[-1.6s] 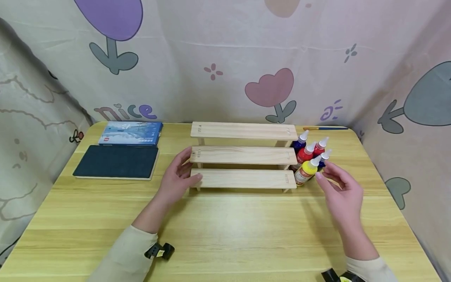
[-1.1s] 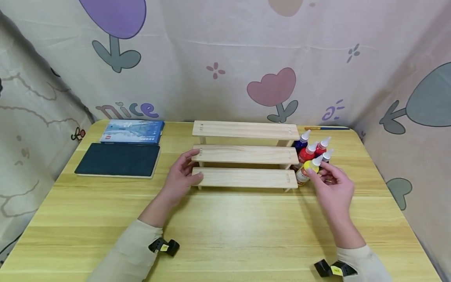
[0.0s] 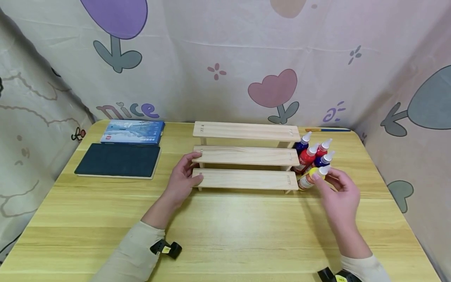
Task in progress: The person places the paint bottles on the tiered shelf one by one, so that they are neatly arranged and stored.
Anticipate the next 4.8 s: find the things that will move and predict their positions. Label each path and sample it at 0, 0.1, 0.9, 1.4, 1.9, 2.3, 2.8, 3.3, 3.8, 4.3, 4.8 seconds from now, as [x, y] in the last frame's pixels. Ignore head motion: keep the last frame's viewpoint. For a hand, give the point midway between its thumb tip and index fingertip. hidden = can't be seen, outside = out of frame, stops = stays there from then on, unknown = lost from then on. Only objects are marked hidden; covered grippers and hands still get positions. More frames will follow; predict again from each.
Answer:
yellow paint bottle: [311, 178] [313, 179] [319, 174] [310, 162] [298, 143] [283, 126] [256, 114] [227, 110] [215, 115] stops
right hand: [317, 174] [320, 173] [331, 166] [323, 151] [309, 131] [290, 110] [258, 96] [223, 95] [208, 99] stops

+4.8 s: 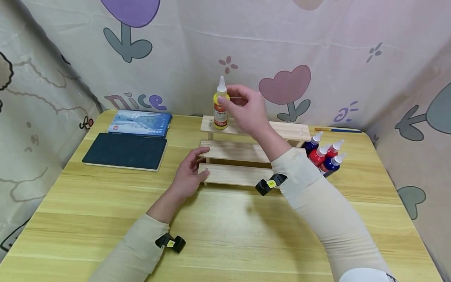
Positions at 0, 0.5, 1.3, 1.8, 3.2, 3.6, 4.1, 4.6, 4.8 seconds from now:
blue paint bottle: [330, 166] [330, 166] [330, 166] [330, 166] [330, 166] [329, 170] [327, 171] [327, 175] [327, 175]
right hand: [216, 94] [226, 102] [252, 148] [275, 169] [344, 166] [333, 161] [331, 162] [331, 167] [330, 168]

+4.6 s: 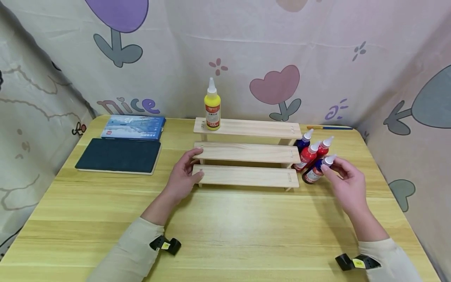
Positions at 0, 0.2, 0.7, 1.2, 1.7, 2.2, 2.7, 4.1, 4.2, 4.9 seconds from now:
blue paint bottle: [316, 171] [316, 171] [320, 172] [327, 168] [326, 154] [311, 134] [297, 117] [291, 116] stops
right hand: [322, 164] [322, 164] [327, 165] [340, 160] [342, 143] [326, 120] [304, 102] [310, 106] [314, 111] [323, 147]

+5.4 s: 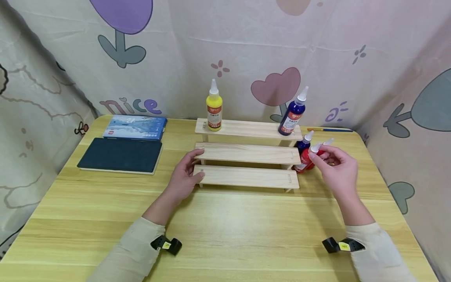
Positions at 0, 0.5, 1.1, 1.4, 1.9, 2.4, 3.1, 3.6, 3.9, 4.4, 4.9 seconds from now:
red paint bottle: [306, 160] [307, 160] [309, 168] [309, 168] [309, 168] [313, 169] [310, 159] [285, 146] [267, 139] [239, 130] [219, 134]
right hand: [313, 151] [314, 154] [319, 162] [315, 162] [315, 161] [323, 160] [324, 147] [296, 130] [275, 122] [242, 111] [216, 119]

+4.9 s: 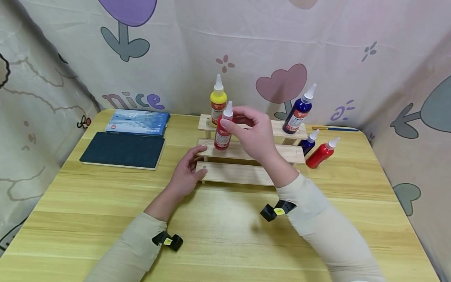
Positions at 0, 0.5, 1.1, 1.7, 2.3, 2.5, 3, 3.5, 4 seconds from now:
right hand: [220, 116] [213, 122] [210, 124] [215, 125] [235, 147] [244, 153] [271, 162] [302, 167] [336, 158]

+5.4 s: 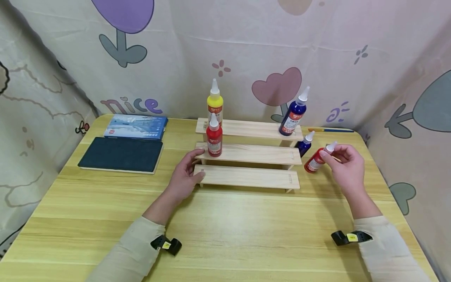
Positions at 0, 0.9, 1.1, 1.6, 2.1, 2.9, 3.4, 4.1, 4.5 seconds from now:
red paint bottle: [317, 160] [316, 161] [318, 161] [322, 163] [319, 157] [296, 144] [289, 144] stops
right hand: [325, 152] [324, 152] [325, 153] [331, 155] [331, 147] [305, 132] [296, 132] [294, 131] [311, 126]

